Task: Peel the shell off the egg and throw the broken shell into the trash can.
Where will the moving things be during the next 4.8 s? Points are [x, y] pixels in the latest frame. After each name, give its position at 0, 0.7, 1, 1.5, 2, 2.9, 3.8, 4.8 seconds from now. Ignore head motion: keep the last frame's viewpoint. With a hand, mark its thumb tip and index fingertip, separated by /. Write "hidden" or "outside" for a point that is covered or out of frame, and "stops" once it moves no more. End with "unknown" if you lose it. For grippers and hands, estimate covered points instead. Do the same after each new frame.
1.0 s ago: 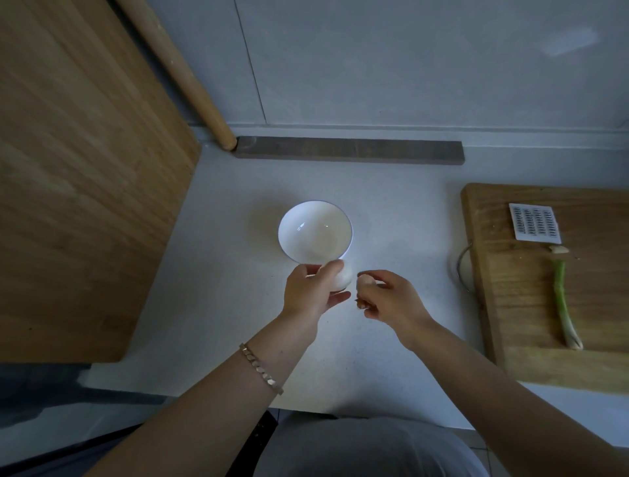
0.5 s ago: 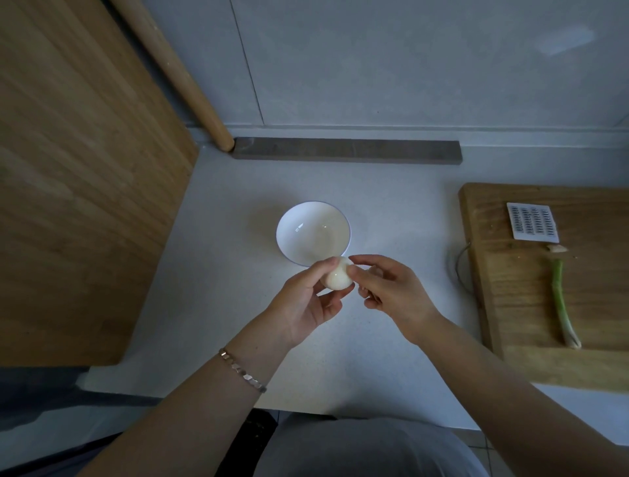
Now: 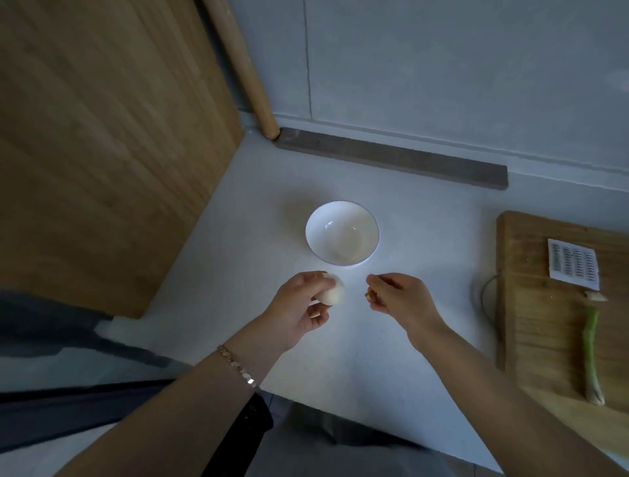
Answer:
white boiled egg: [331, 290] [106, 462] outside outside [231, 358] [349, 290] [326, 292] [326, 288]
broken eggshell pieces: [371, 294] [204, 456] outside outside hidden hidden hidden hidden
left hand: [335, 283]/[331, 278] [101, 451]/[102, 453] outside outside [248, 363]/[237, 330] [362, 303]/[359, 274] [339, 303]/[335, 276] [327, 281]/[327, 282]
right hand: [369, 279]/[363, 288] [158, 440]/[165, 459] [147, 474]/[144, 473] outside/[138, 469] [223, 349]/[232, 333] [353, 274]/[346, 278] [336, 276]/[331, 273] [360, 275]/[359, 276]

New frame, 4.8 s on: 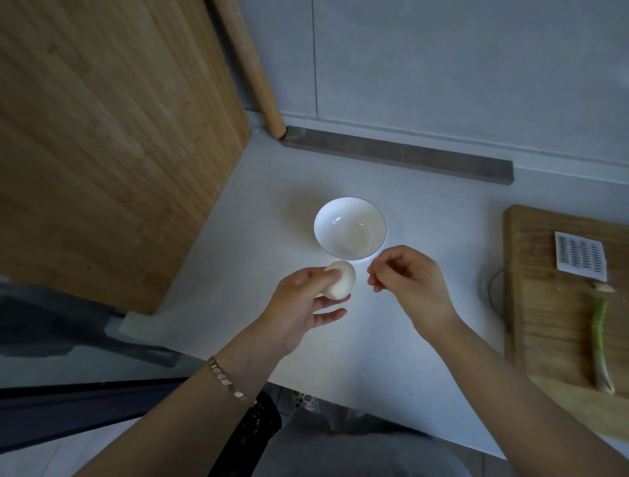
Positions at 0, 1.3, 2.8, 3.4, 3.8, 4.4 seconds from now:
white boiled egg: [339, 279] [335, 272] [331, 261] [299, 282] [204, 361] outside
left hand: [339, 273]/[340, 274] [335, 262]/[337, 264] [333, 246]/[356, 269] [294, 269]/[314, 285] [200, 346]/[206, 355] outside
right hand: [373, 267]/[372, 267] [350, 266]/[344, 258] [346, 268]/[344, 251] [318, 295]/[316, 291] [251, 346]/[252, 344] outside

